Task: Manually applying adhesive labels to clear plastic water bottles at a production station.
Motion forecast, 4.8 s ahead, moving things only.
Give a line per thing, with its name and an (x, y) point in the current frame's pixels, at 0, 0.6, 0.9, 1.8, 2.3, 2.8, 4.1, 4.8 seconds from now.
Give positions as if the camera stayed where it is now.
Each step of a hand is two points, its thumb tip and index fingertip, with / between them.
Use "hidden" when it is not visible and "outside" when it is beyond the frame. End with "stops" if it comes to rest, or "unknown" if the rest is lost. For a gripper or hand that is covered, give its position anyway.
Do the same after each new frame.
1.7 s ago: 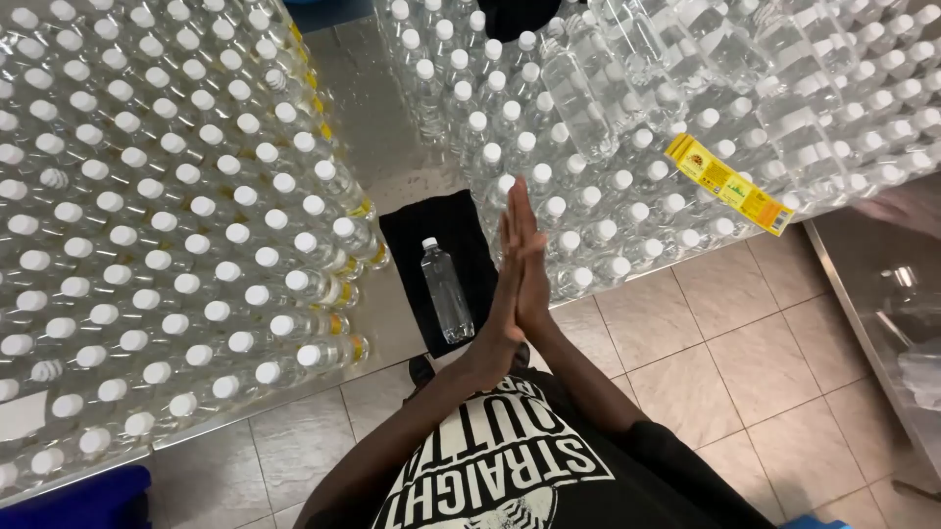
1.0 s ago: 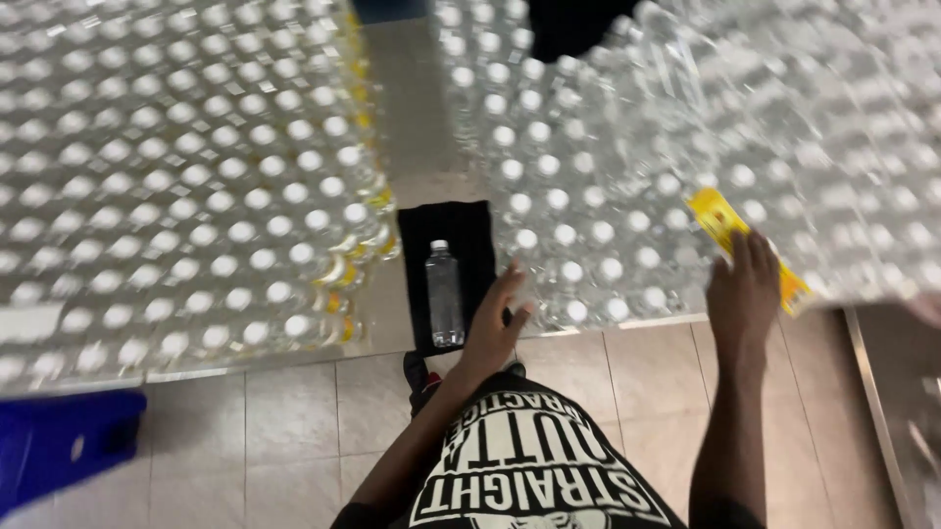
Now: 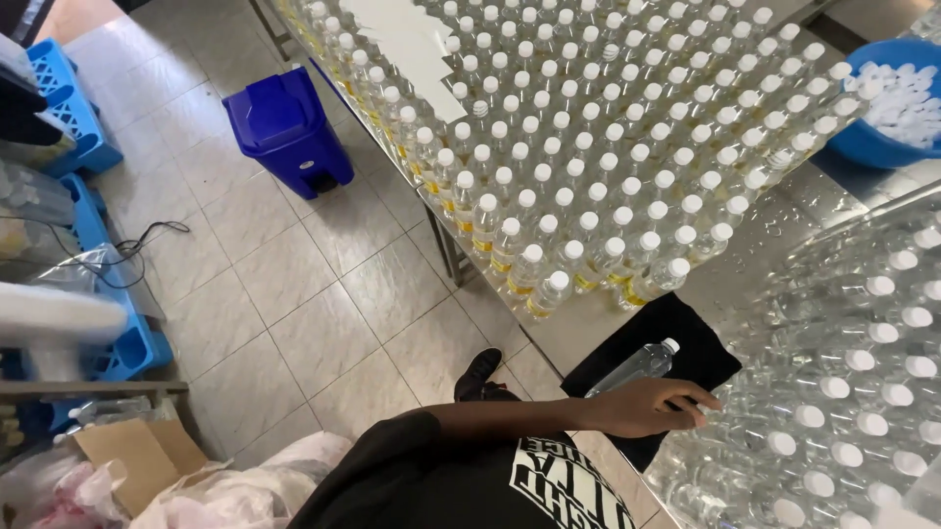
yellow adhesive label: hidden (700, 368) (694, 378) (733, 373) (772, 441) (790, 448) (685, 378) (704, 353)
white label backing paper: hidden (694, 372) (685, 382) (722, 387) (743, 445) hidden (416, 66) (459, 88)
left hand: (692, 416)/(717, 402) (663, 356)/(678, 354) (656, 370)/(663, 366) (687, 339)/(693, 322) (719, 416)/(738, 389) (729, 420)/(749, 426) (387, 25)/(395, 22) (627, 371)/(658, 348)

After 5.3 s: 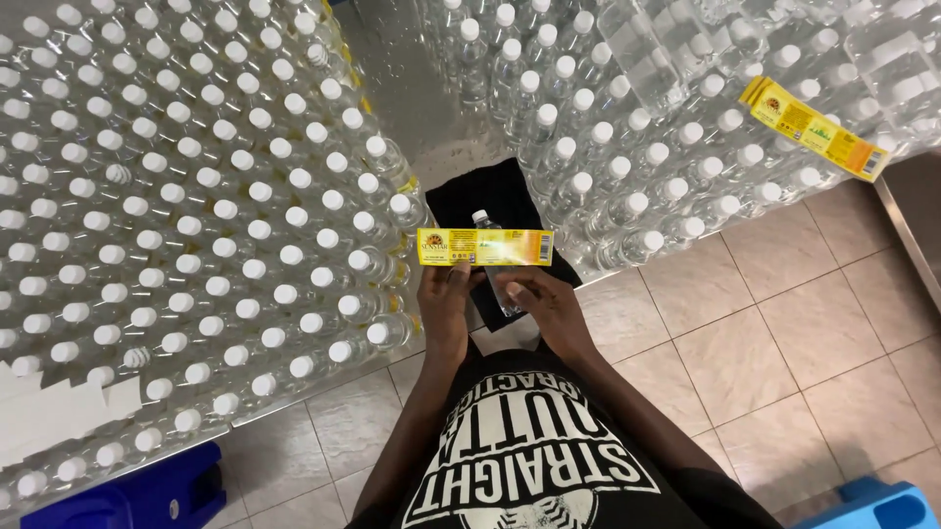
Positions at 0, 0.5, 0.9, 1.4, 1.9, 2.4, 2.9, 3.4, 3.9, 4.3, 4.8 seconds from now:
clear water bottle with white cap: (497, 270) (497, 270) (497, 270) (497, 270) (497, 270) (497, 270) (496, 231) (479, 247) (490, 255) (500, 260) (547, 260)
yellow adhesive label: (485, 247) (498, 257) (501, 279) (504, 283) (504, 284) (504, 276) (529, 255) (526, 251) (531, 276) (542, 283) (492, 253)
left hand: (467, 261)/(453, 245) (481, 261)/(475, 265) (488, 282)/(480, 288) (491, 287)/(482, 293) (493, 286)/(483, 294) (495, 280)/(485, 288) (466, 258)/(449, 243) (476, 216)/(436, 213) (504, 234)/(467, 218) (516, 243)/(478, 216) (591, 277)/(546, 207)
right hand: (508, 282)/(497, 272) (524, 256)/(526, 261) (519, 274)/(526, 272) (523, 277)/(526, 274) (521, 277)/(527, 274) (510, 279)/(526, 274) (527, 284)/(539, 249) (524, 286)/(546, 245) (515, 288)/(528, 233) (529, 294)/(534, 241) (537, 283)/(559, 243)

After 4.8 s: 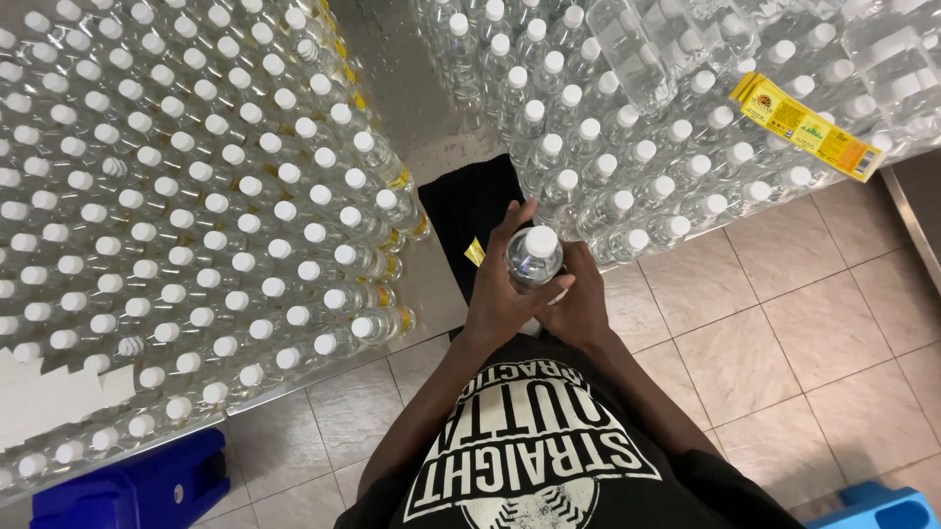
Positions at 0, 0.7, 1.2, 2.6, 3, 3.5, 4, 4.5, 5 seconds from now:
clear water bottle with white cap: (532, 260) (566, 274) (542, 291) (399, 247) stops
clear water bottle with white cap: hidden hidden hidden hidden hidden (437, 69) (468, 200) (495, 263) (498, 257)
yellow adhesive label: (478, 253) (521, 270) (511, 294) hidden hidden hidden hidden hidden hidden
left hand: (572, 278)/(529, 207) (531, 272)/(520, 235) (540, 306)/(524, 264) (473, 354)/(455, 328) (456, 361)/(444, 339) (434, 375)/(426, 354) (452, 366)/(449, 341) (460, 359)/(463, 338) (461, 316)/(482, 290)
right hand: (524, 282)/(546, 243) (530, 303)/(563, 249) (528, 322)/(532, 262) (389, 265)/(407, 231) (440, 161)/(451, 133) (447, 79)/(427, 27) (465, 182)/(523, 140) (468, 240)/(487, 215) (487, 218)/(469, 210)

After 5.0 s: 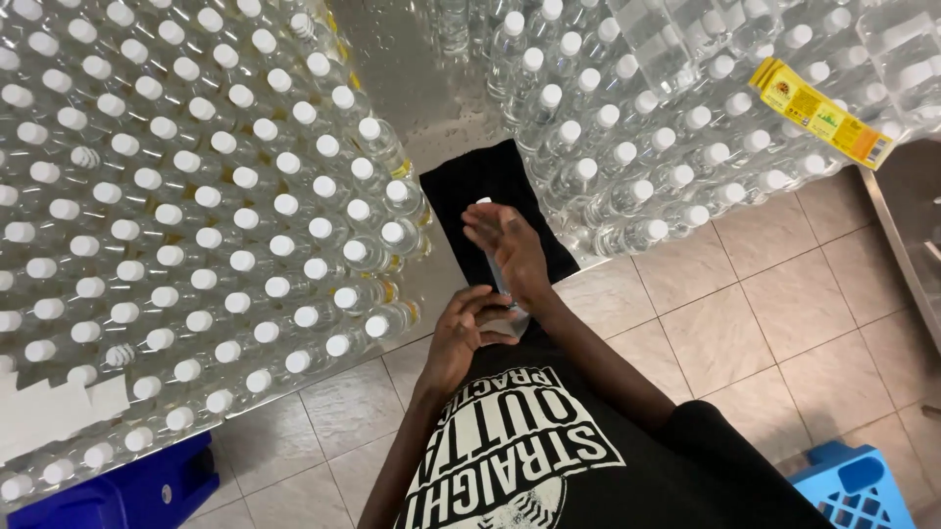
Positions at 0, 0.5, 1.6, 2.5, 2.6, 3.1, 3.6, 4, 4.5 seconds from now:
yellow adhesive label: (823, 116) (823, 116) (815, 114) (720, 128) (648, 187) (556, 245) (537, 267) (479, 251) (514, 274)
white label backing paper: hidden hidden hidden (768, 122) (701, 183) (587, 254) (553, 280) (503, 273) (517, 324)
left hand: (478, 316)/(495, 287) (458, 248)/(430, 205) (543, 218)/(541, 179) (564, 242)/(567, 222) (572, 231)/(563, 201) (538, 243)/(533, 227) (524, 263)/(521, 255) (444, 245)/(443, 236) (505, 271)/(485, 237)
right hand: (499, 212)/(478, 204) (553, 246)/(491, 220) (774, 135)/(779, 105) (732, 139)/(742, 126) (657, 182)/(670, 158) (544, 253)/(556, 217) (546, 249)/(537, 255) (565, 285)/(559, 272) (543, 257)/(538, 252)

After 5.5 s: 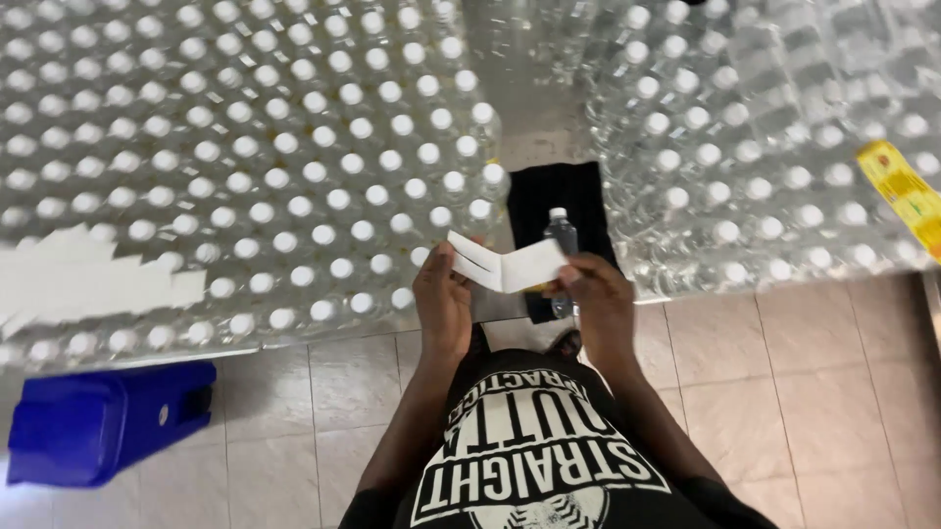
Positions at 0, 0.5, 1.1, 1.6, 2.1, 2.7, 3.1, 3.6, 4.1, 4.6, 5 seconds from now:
clear water bottle with white cap: (562, 262) (562, 262) (562, 262) (562, 262) (562, 262) (562, 262) (562, 262) (562, 262) (562, 262) (567, 255) (572, 239)
yellow adhesive label: (532, 264) (584, 228) (601, 233) (587, 242) (586, 252) (574, 277) (571, 284) (570, 288) (568, 288) (568, 274) (598, 273)
white label backing paper: (478, 262) (137, 265) (176, 269) (223, 274) hidden hidden hidden hidden hidden hidden hidden
left hand: (446, 249)/(460, 236) (67, 282)/(72, 268) (269, 244)/(258, 228) (578, 266)/(565, 231) (573, 256)/(552, 232) (560, 273)/(550, 277) (557, 282)/(543, 286) (554, 285)/(542, 290) (555, 286)/(542, 291) (560, 277)/(545, 283) (522, 249)/(519, 243)
right hand: (568, 272)/(566, 263) (623, 245)/(620, 248) (627, 250)/(620, 236) (597, 259)/(595, 233) (673, 288)/(655, 286) (597, 276)/(598, 279) (589, 283)/(593, 285) (587, 285)/(592, 284) (585, 287)/(590, 284) (585, 267)/(589, 275) (593, 288)/(598, 267)

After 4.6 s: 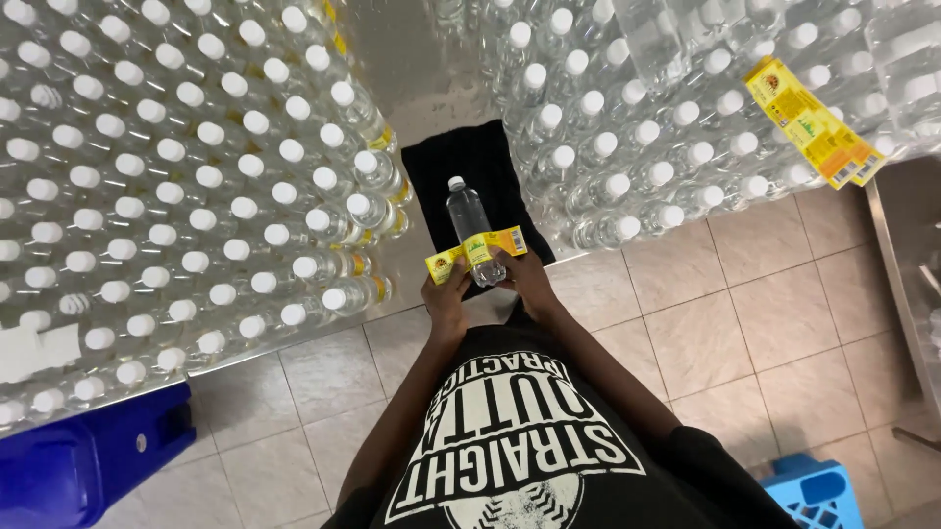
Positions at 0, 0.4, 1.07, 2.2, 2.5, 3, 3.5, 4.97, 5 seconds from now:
clear water bottle with white cap: (473, 231) (457, 222) (423, 240) (534, 234) (562, 249) (499, 300) (451, 253) (357, 260) (357, 260)
yellow adhesive label: (476, 251) (488, 254) (467, 260) (487, 245) (487, 222) (458, 299) (425, 262) hidden hidden
left hand: (467, 256)/(458, 262) (403, 244)/(407, 233) (411, 210)/(390, 198) (531, 289)/(486, 218) (510, 278)/(499, 241) (487, 300)/(468, 260) (444, 341)/(426, 293) (418, 332)/(414, 306) (418, 333)/(415, 308)
right hand: (486, 244)/(501, 246) (482, 273)/(490, 247) (462, 287)/(472, 245) (506, 259)/(558, 219) (531, 260)/(585, 227) (461, 335)/(487, 267) (433, 285)/(465, 228) (433, 9)/outside (432, 2)/outside

